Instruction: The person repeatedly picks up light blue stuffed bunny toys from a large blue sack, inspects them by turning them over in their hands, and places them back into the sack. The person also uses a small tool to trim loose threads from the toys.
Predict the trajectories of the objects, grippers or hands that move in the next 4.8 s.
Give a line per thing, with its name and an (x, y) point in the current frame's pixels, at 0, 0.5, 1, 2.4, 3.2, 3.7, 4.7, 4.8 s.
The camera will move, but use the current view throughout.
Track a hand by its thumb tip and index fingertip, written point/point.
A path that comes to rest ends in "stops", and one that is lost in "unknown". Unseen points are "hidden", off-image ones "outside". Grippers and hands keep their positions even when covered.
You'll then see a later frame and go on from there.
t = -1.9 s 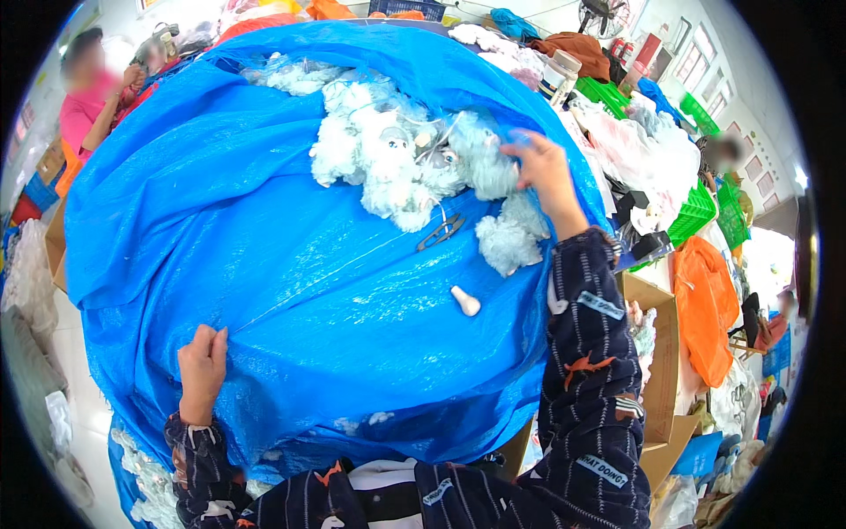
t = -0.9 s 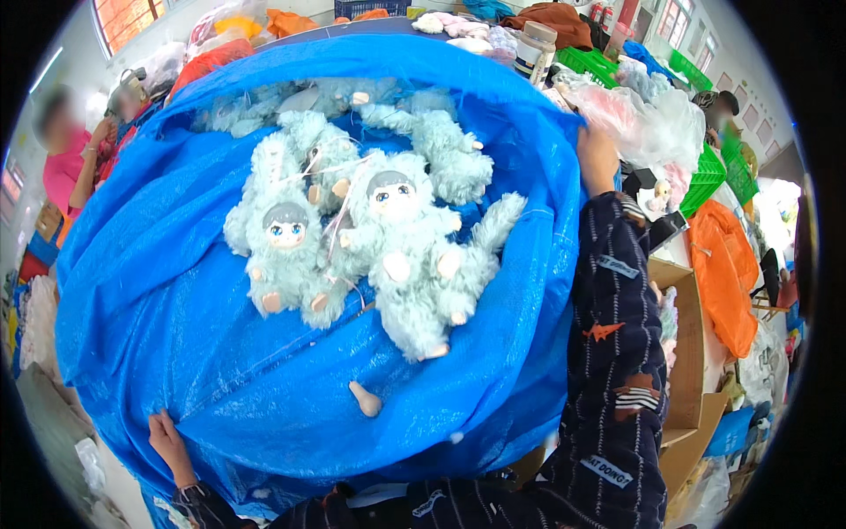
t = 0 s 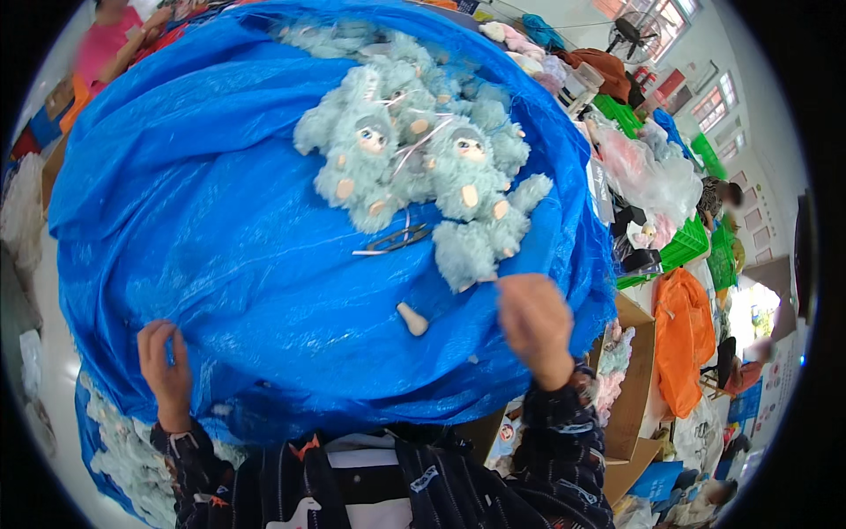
light blue plush bunny: (481, 241) (481, 241) (481, 241) (481, 241) (461, 259) (367, 343) (332, 380) (334, 380)
small awl with pale wooden handle: (412, 319) (414, 319) (439, 370) hidden (547, 244) stops
left hand: (174, 333)/(170, 329) (292, 384)/(289, 374) (290, 381)/(287, 375) (312, 389)/(308, 369) (317, 402)/(322, 379) (317, 391)/(343, 361) (318, 377)/(322, 375) (316, 378)/(316, 374)
right hand: (504, 301)/(507, 284) (410, 334)/(426, 313) (437, 387)/(442, 385) (538, 224)/(545, 223) (460, 285)/(463, 281) (318, 429)/(324, 424) (352, 362)/(342, 358) (351, 362)/(342, 358)

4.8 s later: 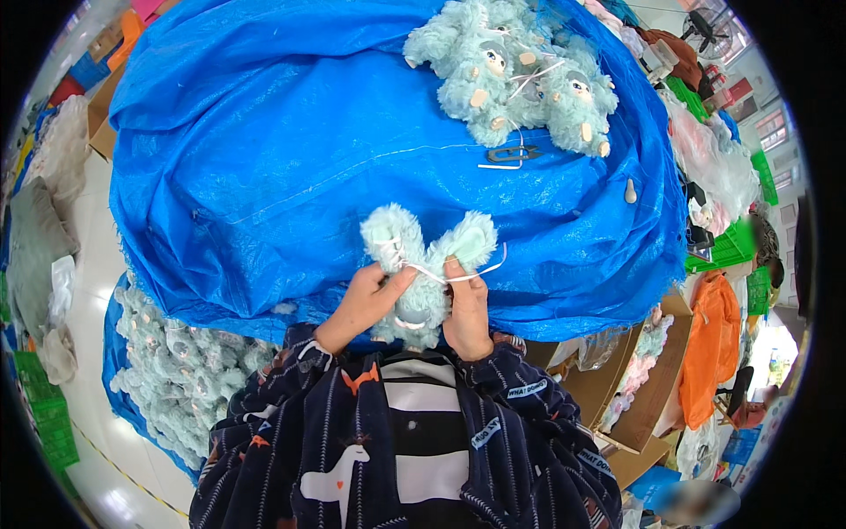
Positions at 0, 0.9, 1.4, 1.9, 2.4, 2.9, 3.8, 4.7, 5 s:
dark metal thread snips: (513, 153) (513, 153) (513, 153) (511, 160) (511, 162) (528, 197) (434, 273) (546, 158) (539, 167)
left hand: (411, 275)/(408, 273) (392, 261)/(388, 263) (395, 266)/(391, 264) (401, 268)/(399, 266) (415, 259)/(412, 252) (403, 252)/(399, 246) (409, 256)/(403, 250) (240, 304)/(235, 282) (365, 323)/(367, 293)
right hand: (452, 260)/(441, 257) (634, 203)/(632, 201) (521, 156)/(526, 153) (511, 159)/(529, 144) (508, 164)/(519, 147) (522, 228)/(514, 205) (435, 285)/(442, 269) (545, 164)/(559, 142) (502, 232)/(506, 222)

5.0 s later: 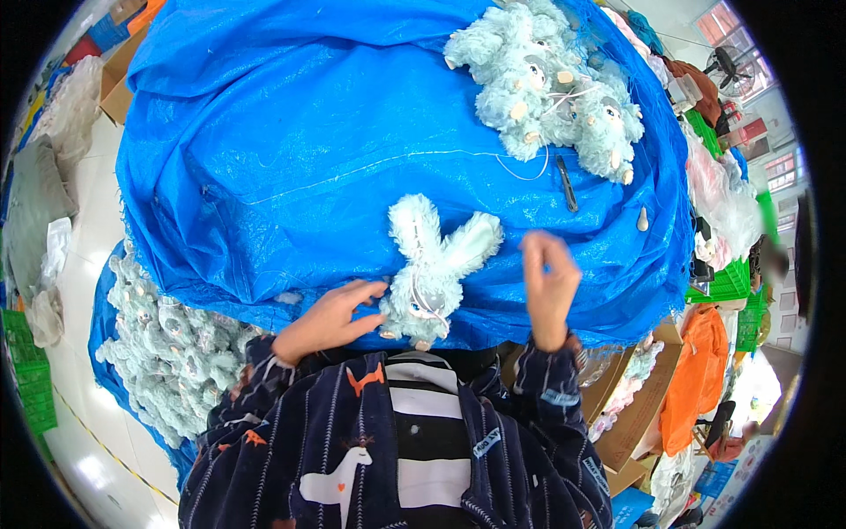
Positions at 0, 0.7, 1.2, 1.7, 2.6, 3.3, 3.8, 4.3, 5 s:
light blue plush bunny: (431, 274) (459, 267) (430, 220) (424, 217) (442, 203) (405, 219) hidden hidden hidden
light blue plush bunny: (603, 128) (603, 128) (603, 128) (603, 128) (603, 128) (603, 128) (603, 128) (564, 152) (473, 273)
left hand: (379, 319)/(384, 289) (428, 325)/(436, 290) (428, 284)/(433, 254) (420, 272)/(425, 247) (434, 269)/(433, 232) (385, 289)/(378, 250) (111, 304)/(107, 259) (430, 248)/(438, 225) (436, 323)/(447, 295)
right hand: (527, 246)/(532, 236) (499, 246)/(473, 235) (458, 275)/(461, 263) (455, 291)/(466, 272) (461, 289)/(477, 256) (388, 272)/(408, 231) (603, 175)/(622, 169) (545, 227)/(555, 221) (490, 245)/(481, 229)

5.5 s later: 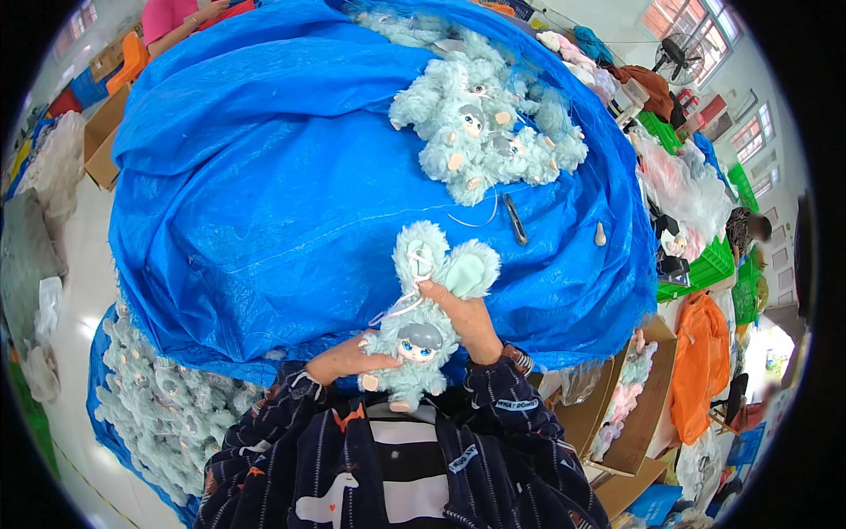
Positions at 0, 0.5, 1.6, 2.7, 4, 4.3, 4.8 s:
light blue plush bunny: (423, 324) (425, 313) (395, 269) (379, 258) hidden hidden hidden
light blue plush bunny: (453, 130) (453, 130) (453, 130) (453, 130) (406, 233) (397, 281) (422, 315)
left hand: (398, 368)/(409, 342) (399, 359)/(406, 339) (398, 321)/(402, 294) (393, 320)/(396, 300) (394, 301)/(397, 275) (394, 332)/(396, 308) (406, 369)/(407, 344)
right hand: (427, 287)/(420, 276) (469, 265)/(455, 259) (432, 313)/(434, 302) (421, 311)/(433, 313) (398, 322)/(408, 308) (432, 327)/(427, 316) (432, 300)/(422, 285)

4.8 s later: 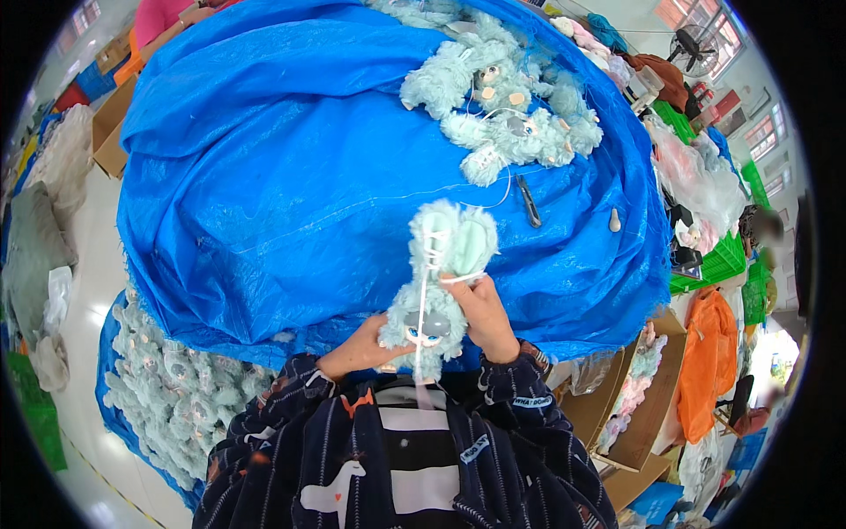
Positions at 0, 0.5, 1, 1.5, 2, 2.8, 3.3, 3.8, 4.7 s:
light blue plush bunny: (434, 298) (419, 288) (415, 278) (422, 249) (388, 271) (380, 275) (381, 274) (378, 268) (377, 284)
left hand: (416, 352)/(418, 327) (415, 342)/(418, 315) (410, 322)/(411, 302) (405, 302)/(392, 255) (390, 300)/(390, 266) (371, 274)/(383, 266) (356, 261)/(376, 264) (341, 257)/(367, 252) (357, 298)/(373, 270)
right hand: (444, 282)/(434, 266) (414, 311)/(420, 271) (440, 287)/(441, 272) (430, 318)/(432, 302) (436, 318)/(451, 284) (409, 338)/(424, 312) (410, 338)/(426, 310) (417, 330)/(433, 305) (424, 342)/(442, 307)

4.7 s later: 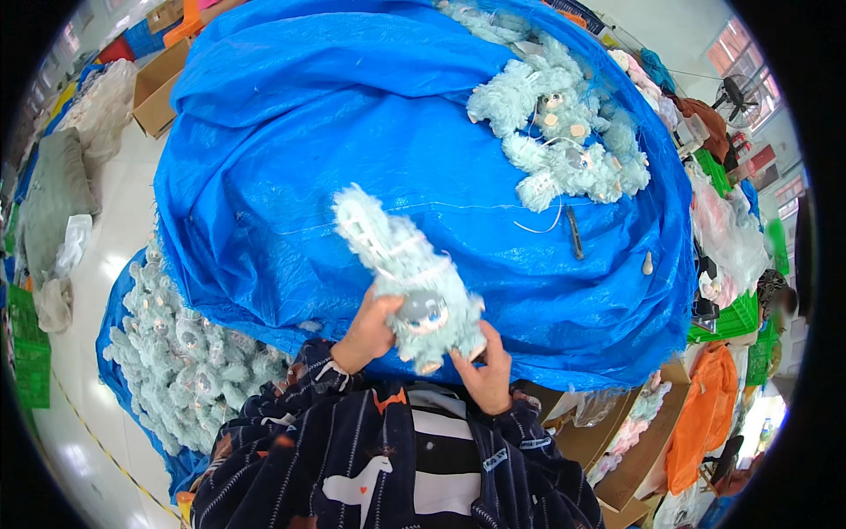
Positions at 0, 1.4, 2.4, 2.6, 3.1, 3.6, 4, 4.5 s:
light blue plush bunny: (568, 171) (568, 171) (568, 171) (568, 171) (565, 170) (423, 246) (448, 267) (466, 263)
left hand: (400, 300)/(418, 275) (402, 299)/(396, 258) (439, 310)/(444, 301) (419, 307)/(424, 299) (447, 310)/(454, 298) (423, 267)/(429, 239) (446, 319)/(443, 259) (421, 308)/(418, 285)
right hand: (454, 353)/(478, 322) (501, 328)/(488, 317) (592, 248)/(593, 237) (588, 200)/(598, 185) (601, 186)/(606, 185) (435, 349)/(439, 331) (471, 336)/(481, 318) (486, 309)/(483, 299)

